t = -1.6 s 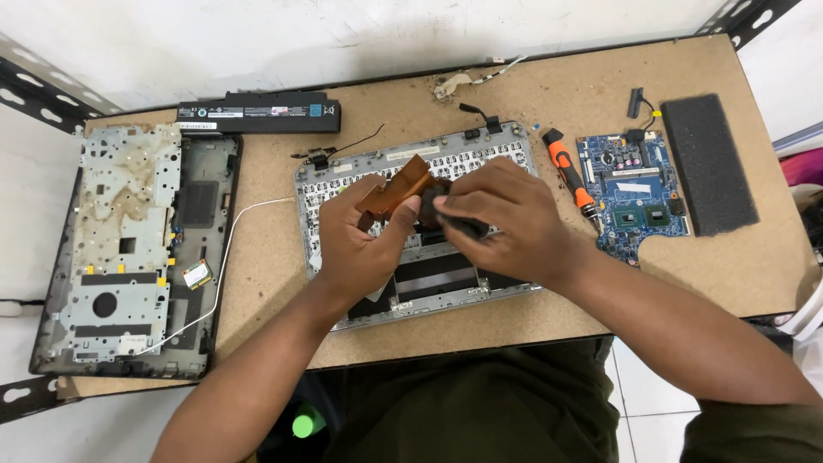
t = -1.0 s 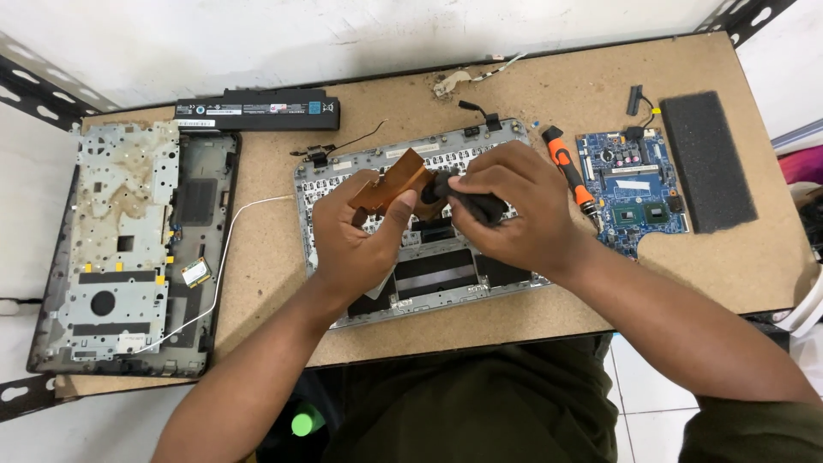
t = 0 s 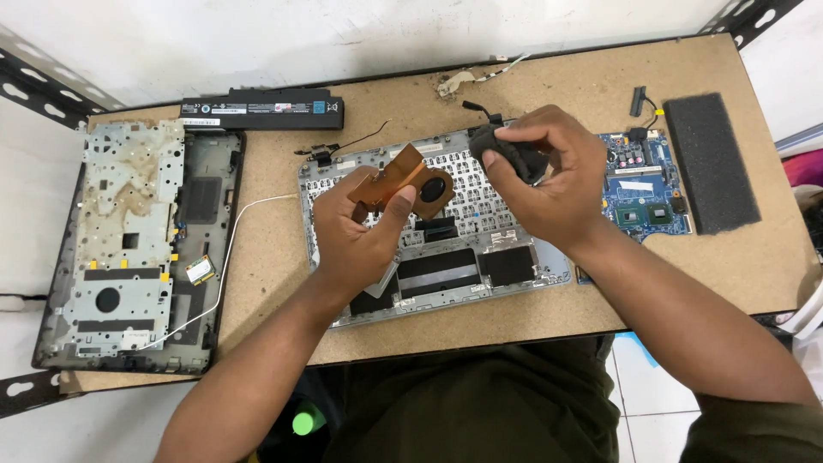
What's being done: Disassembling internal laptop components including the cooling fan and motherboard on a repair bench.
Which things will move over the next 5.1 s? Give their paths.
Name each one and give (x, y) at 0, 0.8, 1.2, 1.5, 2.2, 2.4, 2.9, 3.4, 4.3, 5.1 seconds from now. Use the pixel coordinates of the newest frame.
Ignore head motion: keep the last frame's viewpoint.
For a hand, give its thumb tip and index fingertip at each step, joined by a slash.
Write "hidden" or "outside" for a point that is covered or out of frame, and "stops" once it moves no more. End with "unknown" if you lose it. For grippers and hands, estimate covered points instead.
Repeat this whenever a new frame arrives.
copper heatsink with cooling fan: (406, 184) (418, 191) (428, 204) (430, 210) (409, 186) (411, 184) (411, 178) (407, 178) stops
small black cleaning sponge: (507, 153) (499, 161) (464, 209) (477, 191) (465, 200) (472, 188) (496, 177) (493, 187) (497, 159) (479, 203)
left hand: (410, 186)/(412, 180) (421, 199)/(422, 194) (435, 214)/(437, 215) (439, 213)/(444, 208) (424, 196)/(427, 180) (423, 191)/(426, 176) (412, 180)/(415, 167) (412, 180)/(419, 162) (401, 176)/(405, 160) (410, 188)/(409, 168)
right hand: (488, 149)/(500, 138) (484, 170)/(507, 145) (448, 208)/(453, 195) (454, 192)/(459, 178) (449, 203)/(458, 188) (454, 190)/(466, 178) (472, 170)/(475, 153) (454, 184)/(452, 178) (469, 164)/(481, 130) (444, 193)/(450, 187)

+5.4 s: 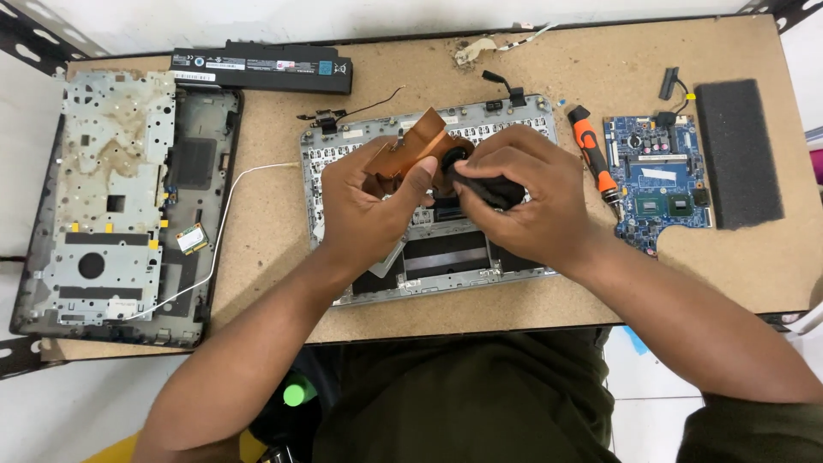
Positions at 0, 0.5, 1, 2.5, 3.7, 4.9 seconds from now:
small black cleaning sponge: (492, 190) (488, 192) (487, 201) (498, 199) (476, 199) (479, 198)
left hand: (438, 165)/(436, 144) (433, 168)/(432, 173) (431, 167)/(429, 179) (427, 164)/(432, 151) (428, 174)/(424, 157) (424, 166)/(420, 174)
right hand: (454, 174)/(455, 172) (461, 170)/(457, 176) (459, 179)/(452, 186) (473, 176)/(469, 188) (454, 186)/(451, 200) (460, 180)/(453, 188)

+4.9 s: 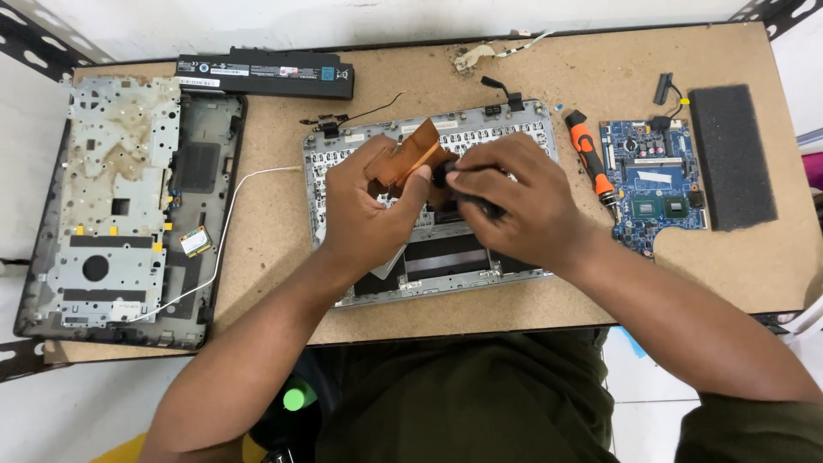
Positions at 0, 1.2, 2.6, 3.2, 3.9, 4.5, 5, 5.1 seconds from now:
copper heatsink with cooling fan: (413, 162) (416, 156) (291, 86) (355, 92) (419, 90) (458, 88) (461, 84) (466, 80)
small black cleaning sponge: (478, 199) (489, 194) (597, 88) (597, 86) (606, 83) (666, 55) (651, 60) (651, 59)
left hand: (424, 168)/(420, 176) (418, 165)/(412, 173) (285, 87)/(283, 86) (343, 91)/(352, 97) (431, 72)/(439, 64) (414, 91)/(446, 85) (440, 105)/(450, 63) (446, 105)/(441, 75)
right hand: (459, 182)/(453, 189) (470, 175)/(454, 176) (582, 74)/(572, 61) (579, 70)/(575, 61) (591, 68)/(582, 63) (644, 48)/(635, 42) (634, 54)/(627, 47) (635, 52)/(626, 45)

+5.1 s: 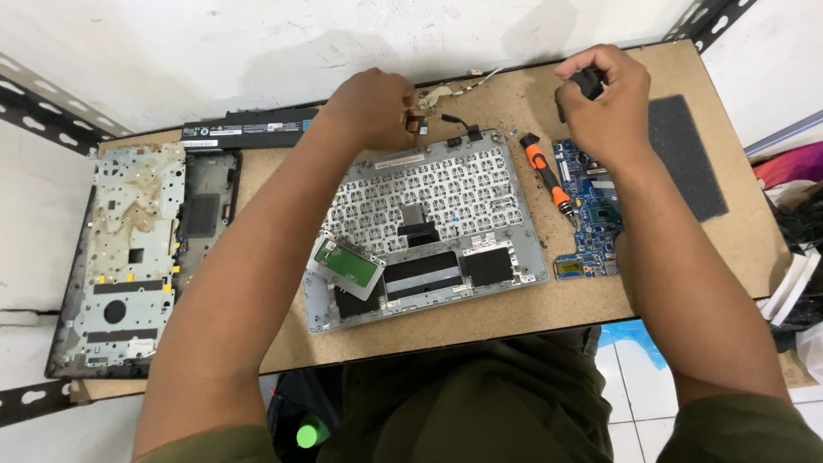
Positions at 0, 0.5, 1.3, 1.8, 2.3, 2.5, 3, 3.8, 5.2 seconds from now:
copper heatsink with cooling fan: (410, 121) (397, 127) (384, 125) stops
small black cleaning sponge: (583, 85) (578, 89) (594, 79) hidden hidden hidden hidden (611, 107) (633, 87)
blue laptop motherboard: (598, 201) (598, 201) (598, 201) (598, 201) (605, 189) (603, 193) (600, 193) (596, 192) (594, 173)
left hand: (413, 141)/(407, 116) (388, 149)/(389, 144) (396, 151)/(380, 110) (389, 140)/(371, 101) (427, 145)/(426, 108) (475, 175)/(474, 135) (540, 202)/(547, 171) (537, 208)/(539, 178) (567, 165)/(565, 175)
right hand: (568, 80)/(558, 76) (563, 84)/(554, 80) (573, 73)/(570, 71) (602, 108)/(633, 119) (597, 124)/(633, 134) (588, 129)/(611, 133) (586, 122)/(600, 121) (569, 119)/(584, 132) (599, 71)/(609, 56)

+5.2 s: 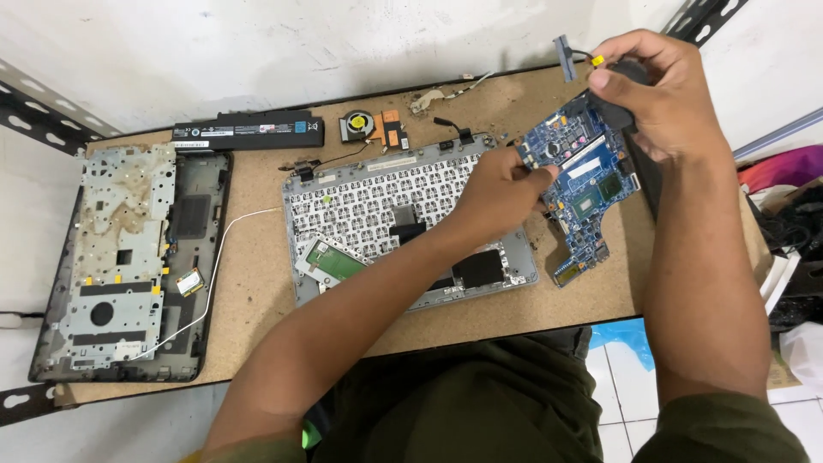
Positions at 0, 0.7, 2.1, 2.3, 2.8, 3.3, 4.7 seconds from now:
small black cleaning sponge: (621, 93) (537, 153) (513, 179) (515, 179) (511, 179) (511, 180) (508, 191)
blue laptop motherboard: (583, 176) (461, 183) (436, 200) (439, 200) (437, 200) (435, 201) (430, 212)
left hand: (557, 168)/(555, 179) (422, 174)/(395, 193) (408, 175)/(400, 196) (404, 182)/(414, 175) (402, 179)/(412, 166) (413, 186)/(419, 179) (413, 192)/(423, 178)
right hand: (588, 77)/(598, 62) (513, 149)/(503, 129) (486, 178)/(490, 170) (488, 180)/(483, 172) (479, 183)/(475, 172) (477, 178)/(476, 169) (480, 194)/(478, 182)

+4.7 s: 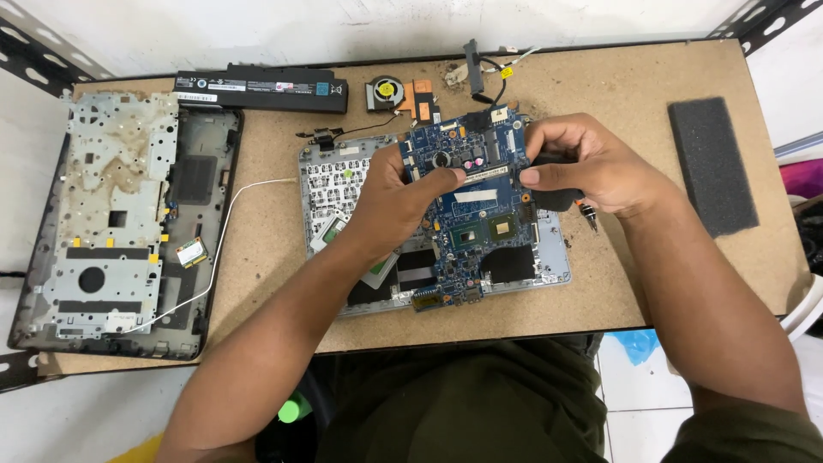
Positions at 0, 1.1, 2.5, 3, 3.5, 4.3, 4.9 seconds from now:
small black cleaning sponge: (554, 184) (554, 184) (549, 166) (547, 178) stops
blue laptop motherboard: (473, 201) (474, 209) (476, 204) (466, 183) (458, 180) stops
left hand: (451, 176)/(462, 161) (447, 180)/(454, 175) (455, 173)/(460, 167) (449, 152)/(448, 146) (442, 146)/(441, 141) (447, 151)/(443, 147) (446, 143)/(437, 151)
right hand: (522, 184)/(522, 171) (520, 164)/(520, 159) (518, 129)/(518, 140) (513, 160)/(509, 163) (514, 160)/(507, 163) (513, 160)/(505, 168) (512, 163)/(510, 172)

